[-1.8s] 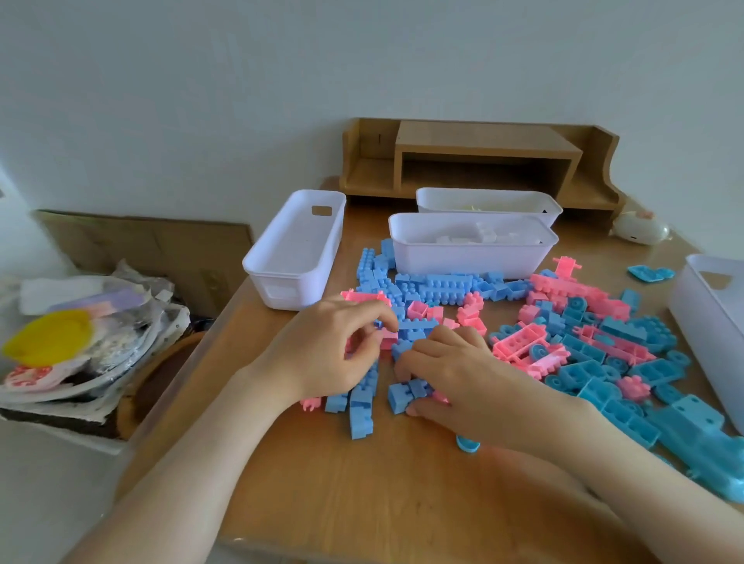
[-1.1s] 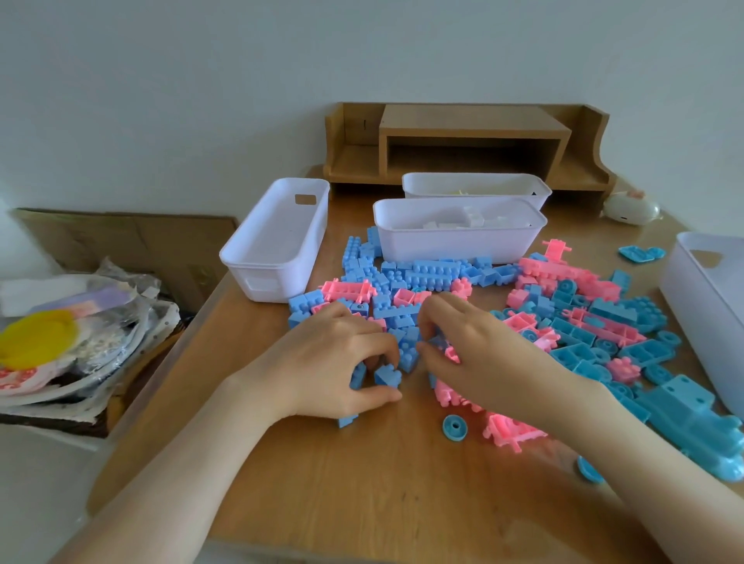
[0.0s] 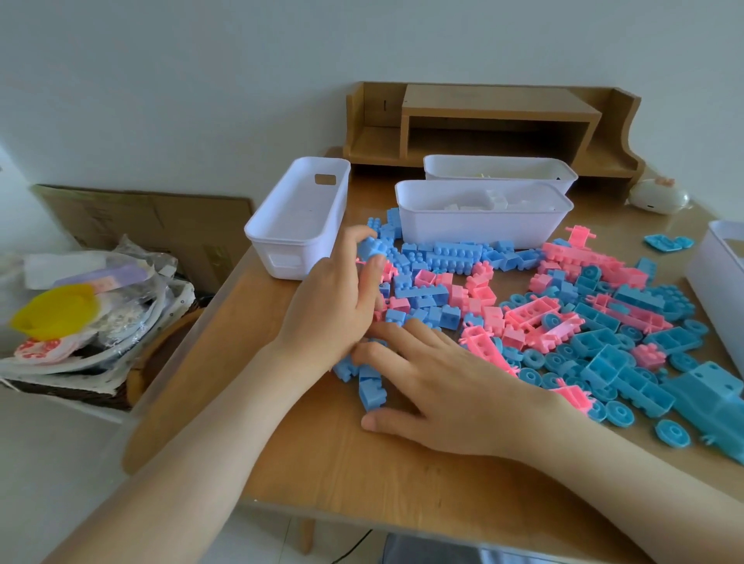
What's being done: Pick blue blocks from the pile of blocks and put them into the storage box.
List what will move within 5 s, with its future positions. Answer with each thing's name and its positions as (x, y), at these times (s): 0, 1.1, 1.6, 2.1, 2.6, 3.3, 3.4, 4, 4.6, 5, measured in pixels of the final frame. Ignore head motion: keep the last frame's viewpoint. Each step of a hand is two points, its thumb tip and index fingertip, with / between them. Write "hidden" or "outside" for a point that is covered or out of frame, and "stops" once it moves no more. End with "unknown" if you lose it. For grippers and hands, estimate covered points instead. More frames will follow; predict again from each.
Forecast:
handful of blue blocks: hidden (380, 370) (452, 320) (511, 285) (550, 289) (538, 295) (550, 291) (621, 278) outside hidden
small blue block: (373, 249) (377, 272) (381, 253) (414, 260) (442, 265) (534, 242) (542, 243) (639, 245) outside hidden
left hand: (387, 251)/(380, 228) (392, 273)/(387, 263) (388, 243)/(387, 238) (453, 231)/(454, 231) (460, 247)/(463, 246) (543, 236)/(538, 211) (554, 239)/(551, 209) (594, 248)/(600, 228) (743, 273)/(741, 263) (622, 285)/(628, 279)
right hand: (357, 415)/(349, 353) (363, 389)/(383, 359) (421, 269)/(408, 295) (479, 253)/(461, 255) (523, 289)/(497, 268) (521, 252)/(480, 269) (525, 249)/(491, 256) (603, 248)/(586, 245) outside (704, 259)/(719, 229)

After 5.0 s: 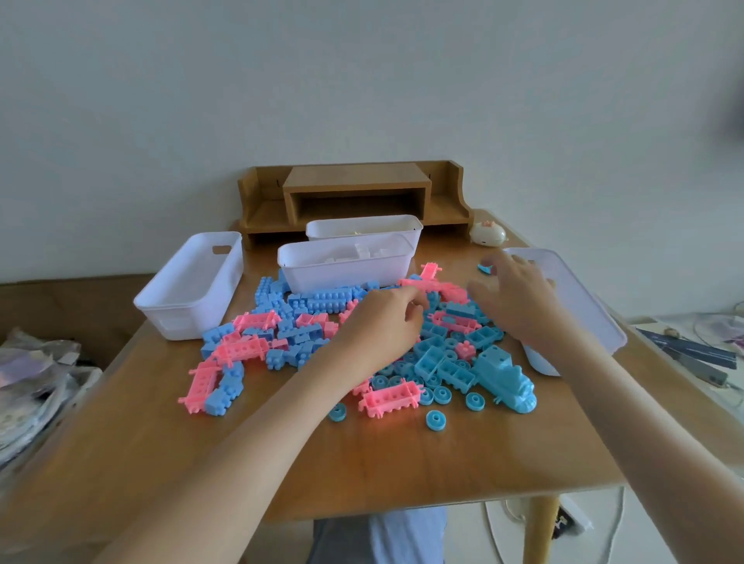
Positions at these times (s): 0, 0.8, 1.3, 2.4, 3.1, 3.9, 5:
handful of blue blocks: (291, 356) (268, 361) (275, 357) (304, 324) (382, 251) (568, 295) hidden
cluster of small blue blocks: (224, 390) (217, 392) (264, 365) (237, 333) (359, 284) (558, 292) hidden
pink toy chassis: (200, 387) (200, 400) hidden (228, 358) stops
left hand: (418, 302)/(428, 297) (241, 410)/(226, 375) (273, 368)/(268, 354) (244, 331)/(240, 319) (373, 280)/(369, 270) (556, 298)/(556, 278) (279, 363)/(254, 353)
right hand: (470, 277)/(480, 256) (286, 370)/(261, 337) (271, 371)/(266, 336) (311, 297)/(292, 306) (366, 254)/(371, 258) (544, 319)/(546, 278) (311, 366)/(296, 359)

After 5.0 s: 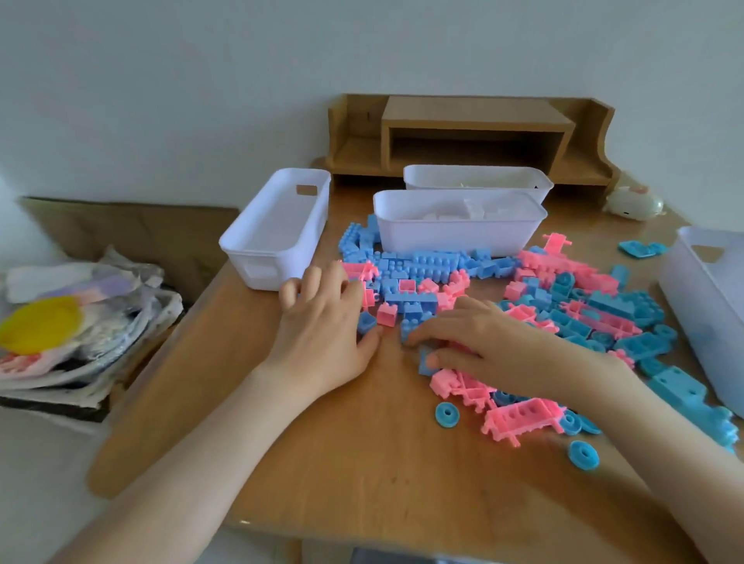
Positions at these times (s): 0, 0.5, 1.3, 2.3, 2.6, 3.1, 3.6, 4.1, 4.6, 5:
few small blue blocks: (365, 322) (388, 321) (397, 334) hidden hidden hidden (666, 273) outside hidden hidden
few blue blocks: (425, 356) (443, 334) (429, 323) (437, 334) (445, 305) (501, 273) outside hidden hidden hidden
left hand: (372, 335)/(347, 319) (396, 325)/(379, 315) (404, 347)/(389, 332) (403, 340)/(397, 338) (399, 318)/(392, 318) (402, 290)/(410, 278) (674, 252)/(666, 251) outside (598, 260)/(616, 257) (386, 301)/(392, 286)
right hand: (419, 350)/(397, 336) (444, 321)/(419, 312) (434, 316)/(422, 302) (416, 334)/(414, 317) (427, 306)/(435, 298) (476, 281)/(483, 270) outside outside (701, 269)/(666, 229) (541, 291)/(505, 280)

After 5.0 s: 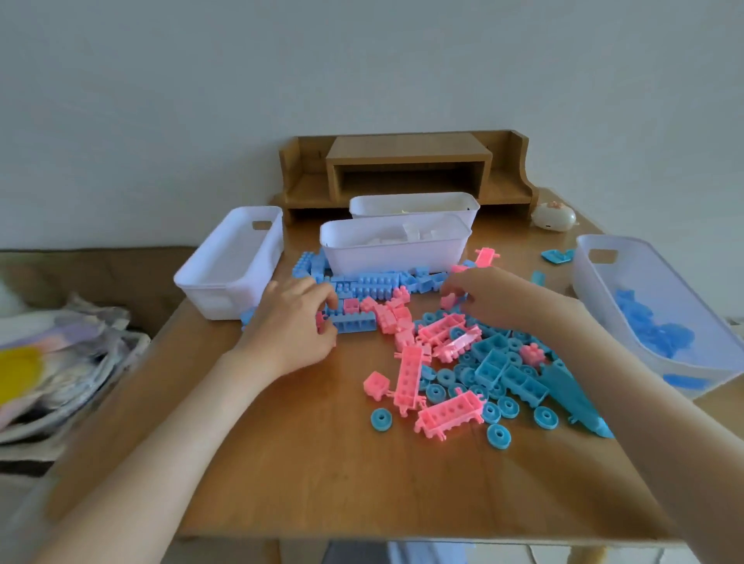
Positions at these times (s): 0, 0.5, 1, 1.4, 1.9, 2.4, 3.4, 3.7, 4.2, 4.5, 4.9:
long blue block bunch: (352, 322) (364, 318) (357, 303) (319, 282) (334, 290) (317, 274) (303, 284) (313, 283) (405, 269) (564, 252) (659, 252)
few blue blocks: hidden hidden hidden hidden (466, 303) (430, 274) (351, 300) (365, 294) (443, 285) (610, 268) (677, 283)
left hand: (328, 320)/(334, 306) (368, 317)/(361, 301) (350, 307)/(351, 301) (330, 296)/(312, 271) (343, 300)/(329, 274) (332, 287)/(314, 258) (323, 289)/(312, 272) (326, 284)/(320, 277) (412, 276)/(400, 260) (554, 266)/(546, 248) (638, 274)/(627, 248)
right hand: (465, 299)/(436, 292) (450, 303)/(428, 296) (455, 313)/(444, 296) (458, 271)/(456, 273) (463, 303)/(448, 288) (417, 274)/(417, 268) (347, 308)/(343, 307) (348, 295)/(356, 303) (413, 297)/(434, 289) (591, 273)/(593, 266) (639, 316)/(640, 268)

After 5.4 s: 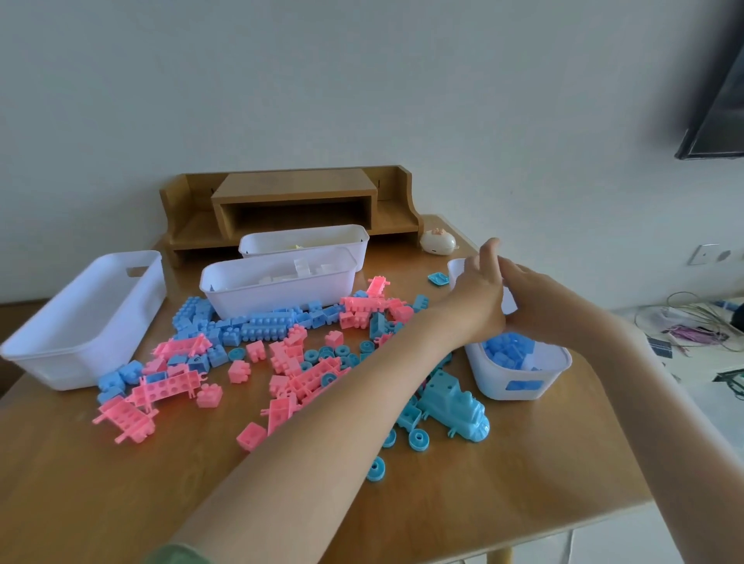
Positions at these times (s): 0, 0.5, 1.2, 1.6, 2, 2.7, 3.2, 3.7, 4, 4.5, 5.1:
handful of small blue blocks: (120, 380) (120, 380) (132, 367) (139, 359) (142, 366) (150, 370) (152, 378) (153, 386) (153, 388) (158, 384) (164, 364)
handful of blue blocks: hidden hidden hidden (208, 362) (219, 356) (205, 363) (202, 380) (197, 338) (217, 356) (209, 357) (204, 360)
left hand: (504, 315)/(496, 239) (390, 312)/(400, 300) (147, 355)/(148, 350) (127, 353)/(145, 344) (115, 368)/(136, 340) (138, 369)/(136, 336) (138, 376)/(132, 369) (156, 375)/(158, 386) (182, 371)/(146, 398) (164, 368)/(146, 402) (144, 363)/(133, 399)
right hand: (483, 318)/(478, 254) (422, 313)/(419, 275) (215, 363)/(181, 356) (210, 374)/(186, 361) (218, 351)/(202, 350) (192, 374)/(174, 371) (182, 395)/(179, 381) (185, 319)/(177, 326) (173, 341)/(187, 343) (174, 365)/(178, 354) (190, 365)/(184, 362)

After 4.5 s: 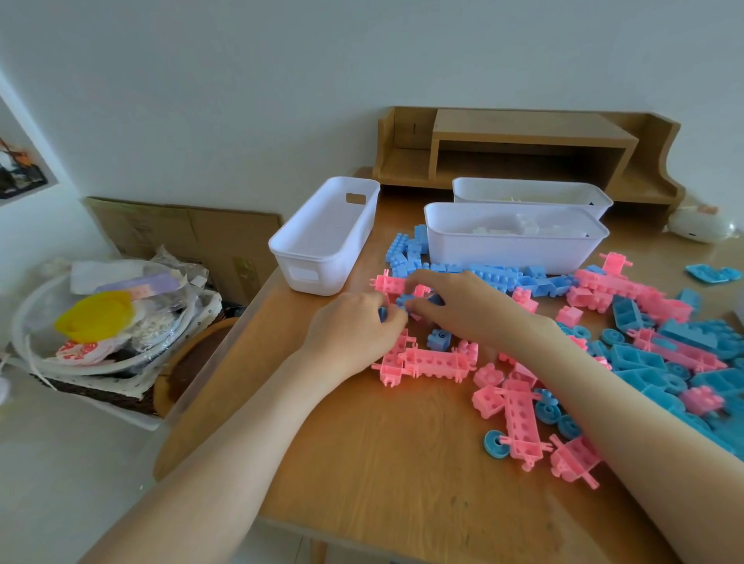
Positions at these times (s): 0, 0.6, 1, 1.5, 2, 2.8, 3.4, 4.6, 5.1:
handful of small blue blocks: (382, 313) (391, 296) (376, 297) (383, 304) (387, 293) (433, 316) (589, 298) hidden hidden
handful of blue blocks: (434, 300) (431, 301) (427, 308) (431, 290) (442, 333) (462, 350) (649, 279) hidden hidden
left hand: (398, 299)/(380, 327) (381, 290)/(372, 322) (382, 276)/(364, 287) (397, 295)/(382, 277) (396, 281)/(381, 277) (437, 302)/(417, 301) (578, 287)/(552, 277) outside (711, 303)/(720, 276)
right hand: (404, 299)/(402, 288) (418, 303)/(410, 299) (414, 307)/(387, 288) (430, 291)/(409, 279) (436, 338)/(414, 332) (458, 346)/(442, 338) (635, 284)/(625, 255) outside (734, 292)/(699, 278)

